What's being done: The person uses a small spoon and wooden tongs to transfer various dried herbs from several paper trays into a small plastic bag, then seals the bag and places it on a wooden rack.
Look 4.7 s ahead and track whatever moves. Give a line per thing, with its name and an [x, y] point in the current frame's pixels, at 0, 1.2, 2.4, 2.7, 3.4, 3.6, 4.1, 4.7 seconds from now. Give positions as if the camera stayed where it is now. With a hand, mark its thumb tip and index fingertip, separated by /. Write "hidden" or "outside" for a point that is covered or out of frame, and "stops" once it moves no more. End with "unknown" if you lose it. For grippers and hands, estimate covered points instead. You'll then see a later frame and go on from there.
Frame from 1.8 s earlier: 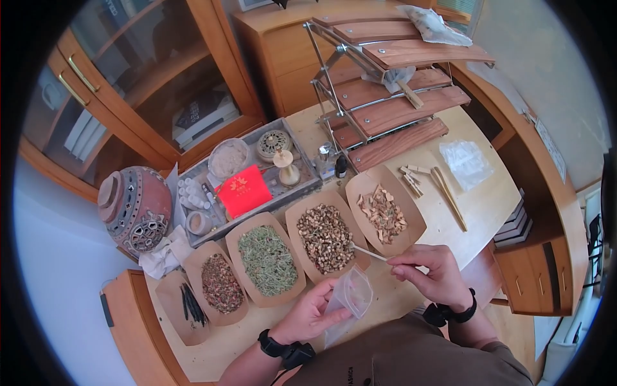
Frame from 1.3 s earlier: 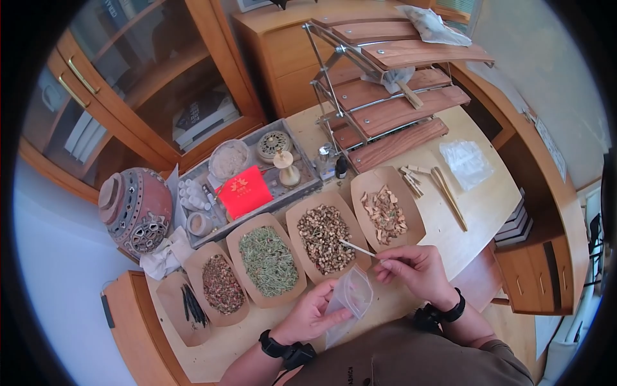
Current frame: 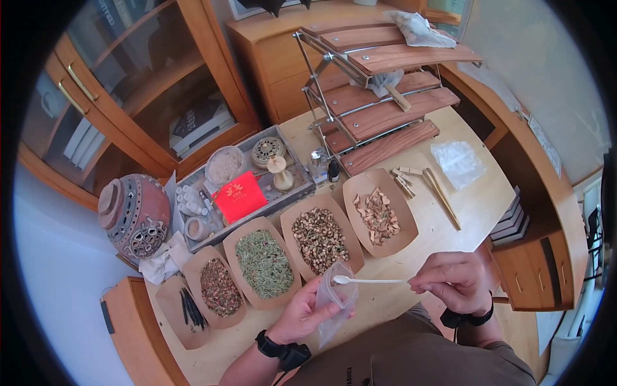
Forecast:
small white spoon: [372, 281] [353, 256] [371, 280] [374, 262] [349, 247] [351, 248] [356, 245] [371, 279]
left hand: [336, 305]/[342, 279] [343, 315]/[349, 290] [336, 307]/[343, 283] [338, 308]/[343, 281] [341, 312]/[346, 288] [341, 312]/[346, 288] [339, 309]/[344, 285] [337, 306]/[344, 281]
right hand: [423, 285]/[412, 281] [377, 269]/[369, 263] [420, 286]/[412, 283] [416, 278]/[409, 273] [373, 260]/[366, 255] [374, 260]/[364, 254] [390, 256]/[381, 249] [418, 286]/[410, 284]

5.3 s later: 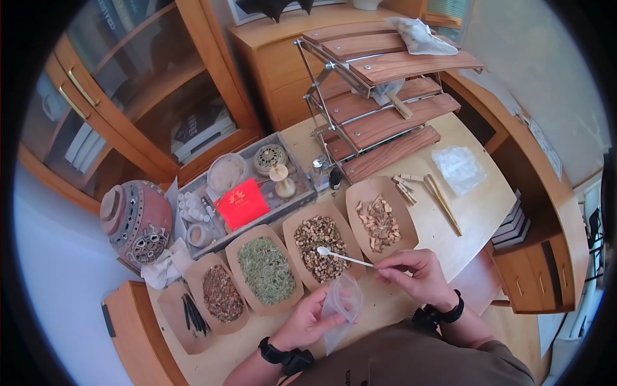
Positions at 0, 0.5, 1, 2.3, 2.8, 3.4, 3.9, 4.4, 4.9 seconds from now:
small white spoon: [349, 259] [370, 240] [366, 251] [355, 266] [361, 253] [374, 274] [367, 256] [355, 265] [352, 262]
small clear plastic zip bag: [341, 310] [341, 310] [342, 310] [342, 309] [339, 308] [338, 309] [348, 324] [347, 316] [349, 311]
left hand: [343, 317]/[348, 292] [342, 318]/[347, 294] [342, 320]/[347, 295] [344, 320]/[349, 296] [341, 317]/[347, 294] [339, 315]/[345, 289] [342, 333]/[349, 305] [344, 329]/[350, 299] [345, 327]/[352, 300]
right hand: [384, 272]/[376, 266] [400, 258]/[394, 252] [391, 271]/[386, 263] [377, 273]/[368, 268] [394, 264]/[385, 256] [422, 277]/[411, 273] [402, 269]/[395, 261] [386, 277]/[378, 270] [383, 269]/[373, 263]

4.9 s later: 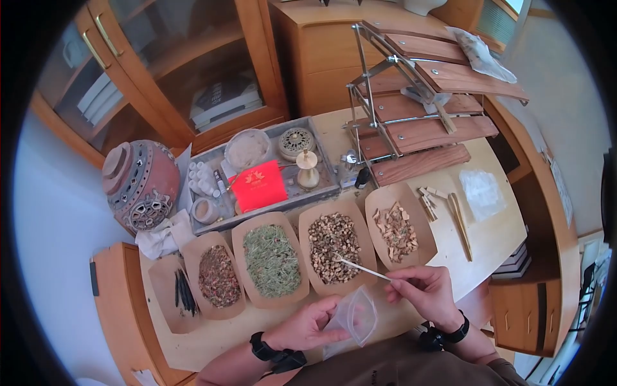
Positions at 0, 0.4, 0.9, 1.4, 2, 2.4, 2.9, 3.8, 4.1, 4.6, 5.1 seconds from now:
small white spoon: [365, 269] [383, 265] [391, 280] [378, 286] [366, 271] [346, 259] [353, 229] [356, 252] [355, 241] [378, 232] [366, 215]
small clear plastic zip bag: [353, 319] [345, 314] [341, 313] [352, 325] stops
left hand: [346, 335]/[358, 308] [342, 329]/[354, 300] [341, 324]/[353, 295] [347, 340]/[360, 313] [346, 340]/[361, 318] stops
right hand: [395, 282]/[387, 274] [415, 282]/[407, 273] [427, 301]/[421, 293] [406, 305]/[401, 298] [394, 287]/[388, 278] [375, 281]/[371, 273] [389, 245]/[381, 235] [393, 268]/[385, 258] [393, 254]/[388, 246] [410, 249]/[404, 241] [399, 228]/[391, 221]

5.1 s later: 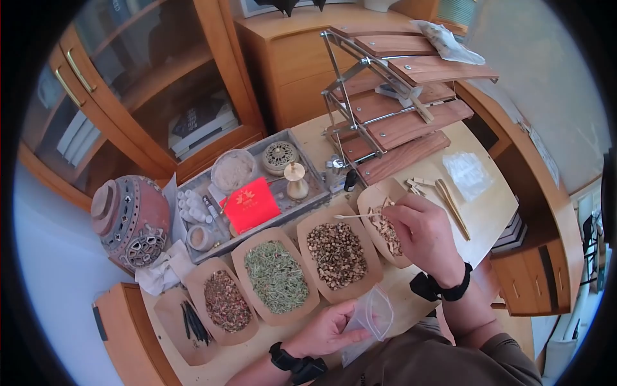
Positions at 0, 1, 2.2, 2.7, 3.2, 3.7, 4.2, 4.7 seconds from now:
small white spoon: [362, 215] [370, 265] [359, 252] [380, 232] [369, 230] [350, 243] [387, 263] [369, 267]
right hand: [395, 222]/[387, 216] [411, 258]/[401, 254] [394, 256]/[387, 251] [411, 243]/[406, 238] [400, 241]/[396, 234] [381, 256]/[377, 250] [419, 277]/[413, 269] [398, 284]/[390, 273]

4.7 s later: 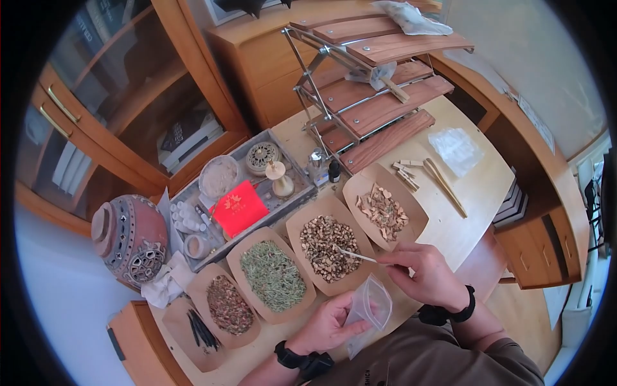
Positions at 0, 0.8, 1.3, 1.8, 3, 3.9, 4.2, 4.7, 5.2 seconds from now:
small white spoon: [361, 256] [374, 262] [387, 261] [365, 269] [361, 263] [393, 264] [390, 271] [377, 263] [357, 258]
small clear plastic zip bag: [367, 313] [370, 314] [370, 314] [371, 313] [371, 312] [355, 305] [355, 306] [365, 310] [367, 310]
left hand: [366, 325]/[374, 303] [368, 326]/[376, 304] [370, 325]/[377, 303] [370, 325]/[376, 303] [369, 325]/[376, 304] [356, 314]/[363, 294] [358, 314]/[363, 294] [366, 321]/[371, 299] [368, 323]/[374, 301]
right hand: [393, 270]/[383, 260] [404, 269]/[402, 265] [415, 265]/[414, 263] [395, 275]/[395, 272] [383, 272]/[386, 271] [429, 268]/[428, 263] [426, 273]/[427, 268] [407, 270]/[410, 270] [382, 269]/[382, 266]

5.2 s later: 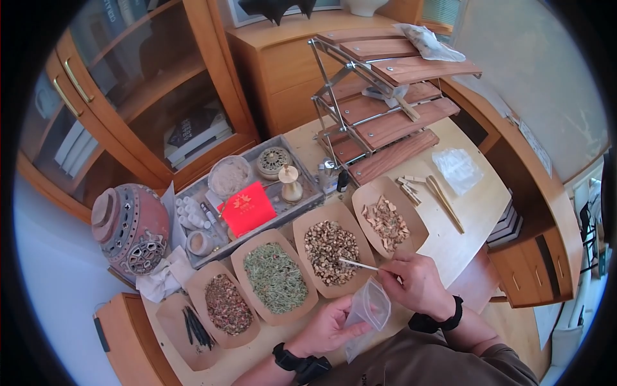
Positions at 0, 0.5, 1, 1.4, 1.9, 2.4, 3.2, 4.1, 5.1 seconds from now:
small white spoon: [361, 264] [375, 258] [390, 278] [381, 263] [366, 267] [361, 258] [389, 280] [362, 259] [385, 262]
left hand: [368, 327]/[374, 307] [364, 322]/[369, 305] [358, 318]/[365, 300] [365, 323]/[370, 304] unknown
right hand: [384, 276]/[384, 274] [399, 269]/[396, 265] [424, 277]/[422, 273] [415, 273]/[414, 271] [390, 278]/[397, 281] [386, 269]/[387, 267] [425, 276]/[423, 270] [385, 269]/[393, 271] [414, 268]/[413, 263]

